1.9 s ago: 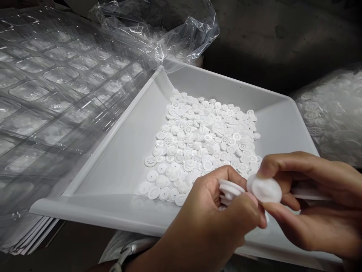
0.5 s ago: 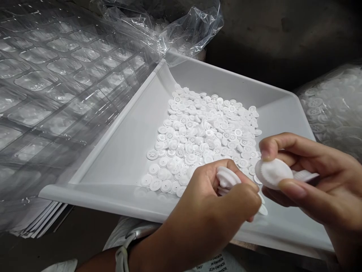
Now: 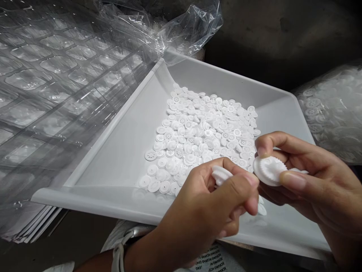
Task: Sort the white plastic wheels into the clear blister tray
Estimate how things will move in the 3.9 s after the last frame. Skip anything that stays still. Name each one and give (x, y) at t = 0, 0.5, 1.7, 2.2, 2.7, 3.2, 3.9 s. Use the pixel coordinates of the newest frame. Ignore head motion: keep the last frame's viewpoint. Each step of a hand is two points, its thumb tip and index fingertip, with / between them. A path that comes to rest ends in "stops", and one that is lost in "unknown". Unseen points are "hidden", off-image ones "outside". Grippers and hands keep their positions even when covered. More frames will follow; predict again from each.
handful of white plastic wheels: (222, 177) (227, 189) (217, 170) (217, 169) (218, 169) (217, 170) (219, 173)
white plastic wheel: (270, 170) (276, 160) (233, 173) (234, 161) (233, 163) (233, 164) (236, 167)
left hand: (262, 180)/(246, 202) (230, 149)/(261, 153) (213, 146)/(231, 141) (206, 147)/(224, 139) (207, 147)/(226, 139) (207, 143)/(226, 135) (205, 149)/(229, 140)
right hand: (287, 180)/(261, 164) (287, 163)/(271, 154) (236, 178)/(235, 177) (245, 165)/(247, 162) (234, 207)/(236, 217) (239, 220)/(216, 210) (237, 220)/(220, 205)

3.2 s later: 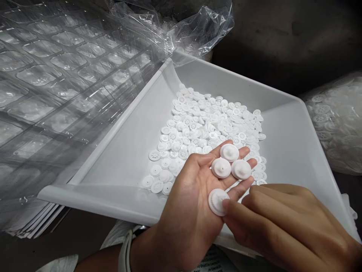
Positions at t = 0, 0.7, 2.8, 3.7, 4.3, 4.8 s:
handful of white plastic wheels: (224, 175) (226, 178) hidden outside hidden hidden

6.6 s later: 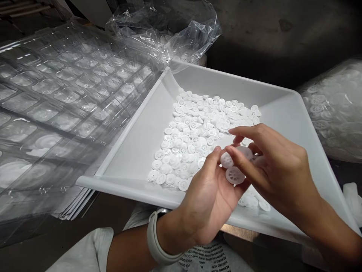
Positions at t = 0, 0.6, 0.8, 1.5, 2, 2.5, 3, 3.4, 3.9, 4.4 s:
handful of white plastic wheels: (235, 165) (230, 162) (227, 161) (237, 167) (237, 167) (230, 162) (229, 160) stops
left hand: (220, 145)/(244, 143) (225, 146)/(234, 139) (226, 145)/(236, 138) (236, 154)/(255, 148) (231, 151)/(249, 141) (227, 151)/(245, 132) (223, 150)/(241, 133) (219, 149)/(237, 131) (215, 146)/(238, 127) (209, 147)/(232, 128)
right hand: (229, 149)/(229, 137) (240, 148)/(235, 139) (245, 147)/(244, 140) (243, 155)/(235, 125) (239, 154)/(235, 146) (237, 178)/(234, 153) (241, 176)/(238, 148) (243, 180)/(240, 149) (243, 177)/(240, 157) (242, 172)/(241, 153)

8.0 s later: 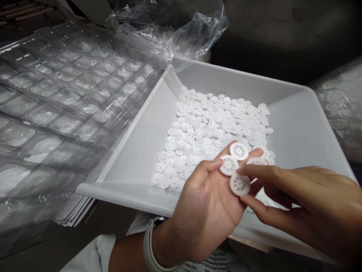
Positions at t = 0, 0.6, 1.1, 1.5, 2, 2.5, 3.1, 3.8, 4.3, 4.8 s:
handful of white plastic wheels: (240, 167) (239, 166) (233, 159) (259, 194) (254, 193) (256, 194) (256, 194) (258, 192) (262, 195) (261, 195)
left hand: (225, 156)/(242, 146) (225, 155)/(237, 144) (211, 148)/(227, 130) unknown

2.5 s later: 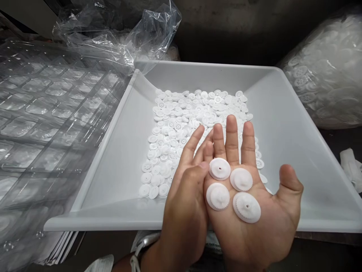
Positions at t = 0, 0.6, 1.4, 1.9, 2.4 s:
handful of white plastic wheels: (232, 189) (233, 189) (236, 185) (239, 187) (240, 187)
left hand: (211, 156)/(203, 126) (217, 165)/(210, 132) (217, 163)/(213, 130) (224, 168)/(216, 128) (213, 160)/(209, 123)
right hand: (287, 164)/(251, 121) (293, 168)/(250, 122) (288, 167)/(256, 126) (296, 180)/(269, 124) (322, 178)/(274, 125)

